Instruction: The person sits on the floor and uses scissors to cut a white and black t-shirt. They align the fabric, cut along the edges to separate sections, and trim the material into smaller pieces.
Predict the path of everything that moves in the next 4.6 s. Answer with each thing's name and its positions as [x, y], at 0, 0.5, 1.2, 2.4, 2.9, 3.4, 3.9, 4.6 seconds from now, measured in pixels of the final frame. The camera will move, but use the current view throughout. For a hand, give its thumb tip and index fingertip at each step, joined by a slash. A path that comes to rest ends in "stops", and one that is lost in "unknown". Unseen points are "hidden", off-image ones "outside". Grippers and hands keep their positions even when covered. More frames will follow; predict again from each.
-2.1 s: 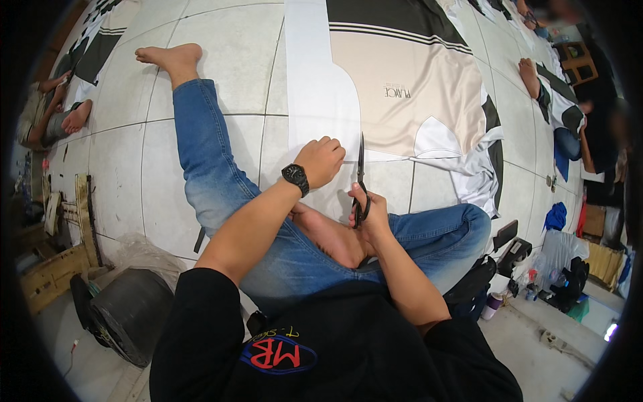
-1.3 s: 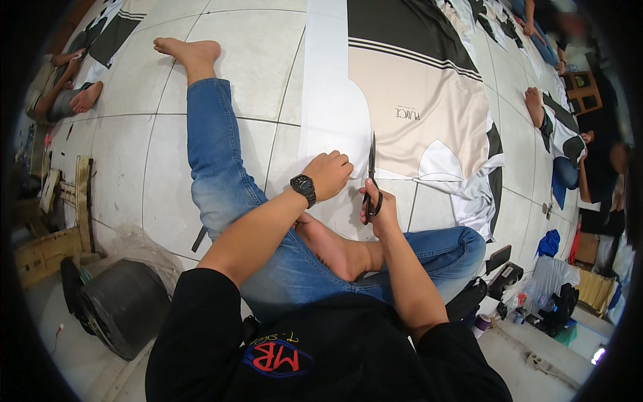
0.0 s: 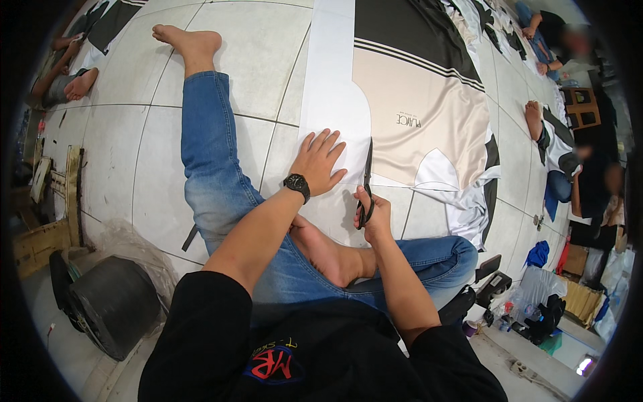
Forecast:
black scissors: [367, 185] [370, 175] [376, 163] [383, 138] [386, 129] [389, 118] [386, 109] [386, 104]
black, beige and white printed t-shirt fabric: [422, 111] [422, 111] [423, 108] hidden [421, 99] [421, 96] [421, 92] [418, 90]
right hand: [361, 185]/[355, 199] [364, 175]/[359, 190] [372, 164]/[367, 180] [380, 142]/[380, 159] [383, 134]/[389, 150] [386, 123]/[398, 137] [386, 115]/[399, 127] [388, 110]/[399, 122]

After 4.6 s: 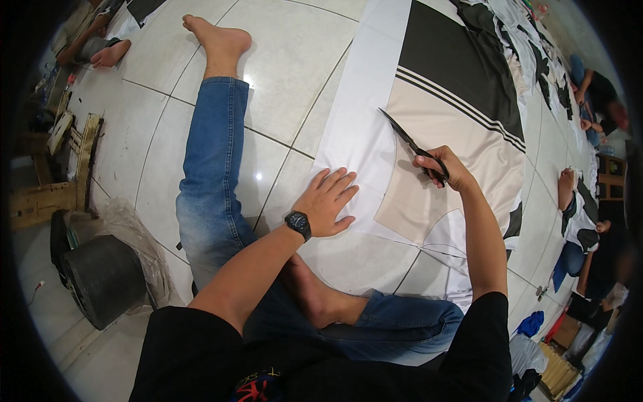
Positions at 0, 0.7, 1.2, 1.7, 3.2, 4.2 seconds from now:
black scissors: [417, 150] [448, 223] [409, 264] [382, 244] [380, 215] [389, 185]
black, beige and white printed t-shirt fabric: [456, 143] [462, 156] [449, 192] [451, 189] [449, 185] [451, 180]
left hand: [351, 218]/[355, 188] [346, 217]/[347, 183] [340, 224]/[356, 178] [351, 203]/[354, 163] [351, 212]/[356, 172] [352, 214]/[356, 174]
right hand: [417, 158]/[426, 172] [442, 242]/[460, 221] [412, 271]/[402, 273] [380, 252]/[374, 257] [376, 217]/[369, 232] [382, 184]/[378, 203]

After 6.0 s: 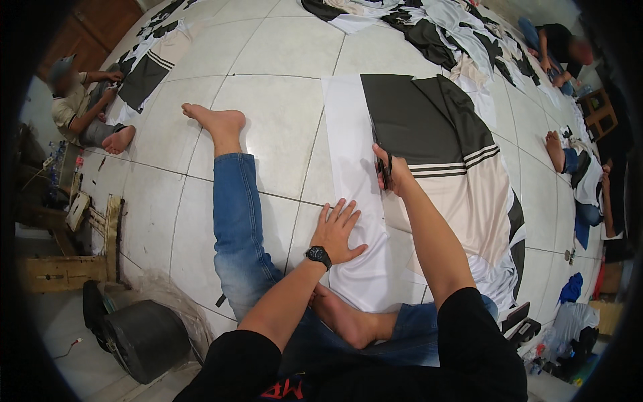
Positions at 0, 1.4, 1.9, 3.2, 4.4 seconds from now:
black scissors: [380, 156] [377, 128] [373, 115] [374, 106] [486, 226]
white fabric offcut strip: hidden hidden hidden [360, 190] [145, 249]
left hand: [363, 246]/[358, 212] [366, 247]/[359, 214] [365, 247]/[358, 214] [363, 243]/[359, 217] [364, 211]/[343, 190]
right hand: [373, 149]/[378, 164] [367, 118]/[373, 131] [365, 104]/[372, 121] [365, 98]/[370, 113] [470, 230]/[470, 235]

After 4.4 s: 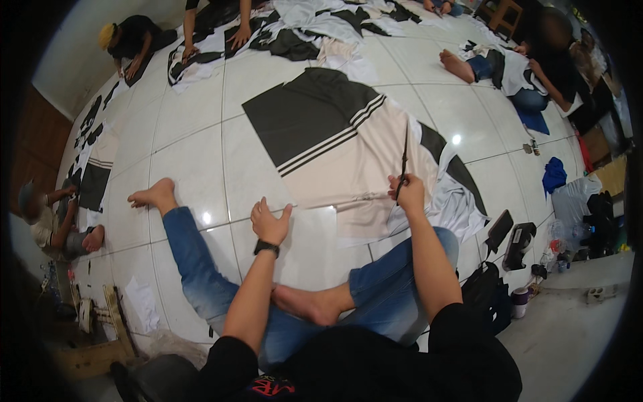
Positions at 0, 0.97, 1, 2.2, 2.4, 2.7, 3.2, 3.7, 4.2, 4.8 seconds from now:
black scissors: [404, 166] [364, 260] [377, 258] hidden hidden hidden [541, 149] [416, 176] [428, 174] hidden
black, beige and white printed t-shirt fabric: [352, 151] [353, 190] [348, 192] [490, 228] [401, 122] [285, 83] [280, 204] [298, 194] [279, 181] [261, 209]
left hand: [286, 209]/[263, 201] [267, 218]/[278, 217] [258, 213]/[268, 211] [292, 143]/[286, 124] [162, 101]/[150, 80] [80, 160]/[78, 150] [215, 282]/[217, 273] [240, 288]/[251, 286] [211, 237]/[216, 227] [127, 220]/[136, 204]
right hand: [389, 178]/[395, 183] [356, 289]/[354, 264] [372, 289]/[370, 263] unknown

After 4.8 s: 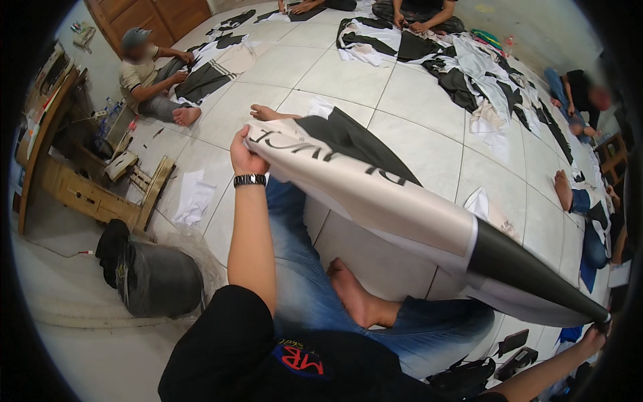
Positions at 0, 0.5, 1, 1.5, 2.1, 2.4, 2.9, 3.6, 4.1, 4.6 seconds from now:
black scissors: hidden hidden [576, 306] [512, 243] [508, 244] [508, 255] [472, 271] [496, 286] [606, 136] [574, 166]
black, beige and white printed t-shirt fabric: [402, 201] [487, 117] [473, 174] [434, 181] [431, 196] [438, 206] [443, 214] [412, 241] [460, 115] [447, 152]
left hand: [249, 122]/[266, 116] outside [274, 92]/[272, 88] [312, 161]/[311, 158] [328, 211]/[319, 193] [349, 204]/[338, 202] [373, 246]/[370, 242] [199, 247]/[201, 219] outside [333, 138]/[332, 111]

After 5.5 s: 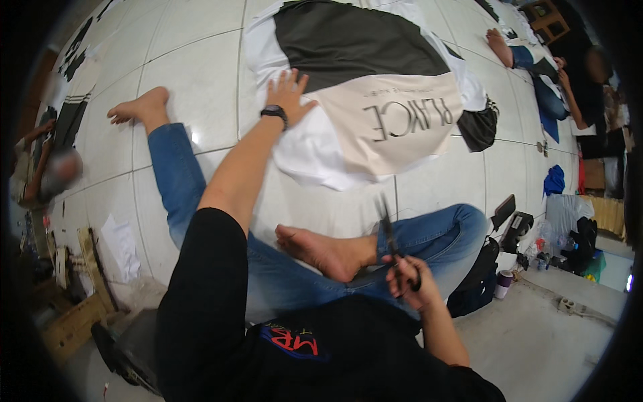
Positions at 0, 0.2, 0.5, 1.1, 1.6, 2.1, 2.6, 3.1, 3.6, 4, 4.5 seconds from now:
black scissors: [391, 244] [373, 243] [342, 218] [320, 204] [319, 205] [319, 205] [322, 194] [324, 185] [325, 176] [325, 170] [327, 163]
black, beige and white printed t-shirt fabric: [367, 85] [366, 87] [363, 90] [359, 89] [354, 91] [354, 92] [354, 92] [353, 89] hidden hidden hidden
left hand: [316, 99]/[305, 74] [303, 105]/[298, 78] [283, 179]/[267, 143] [298, 177]/[284, 138] [297, 184]/[283, 139] stops
right hand: [402, 257]/[388, 258] [380, 246]/[364, 257] [348, 223]/[336, 238] [320, 207]/[312, 225] [317, 207]/[310, 227] [313, 206]/[311, 224] [318, 196]/[316, 215] [320, 189]/[319, 207] [320, 180]/[320, 197] [319, 175]/[322, 192] [321, 166]/[324, 182]

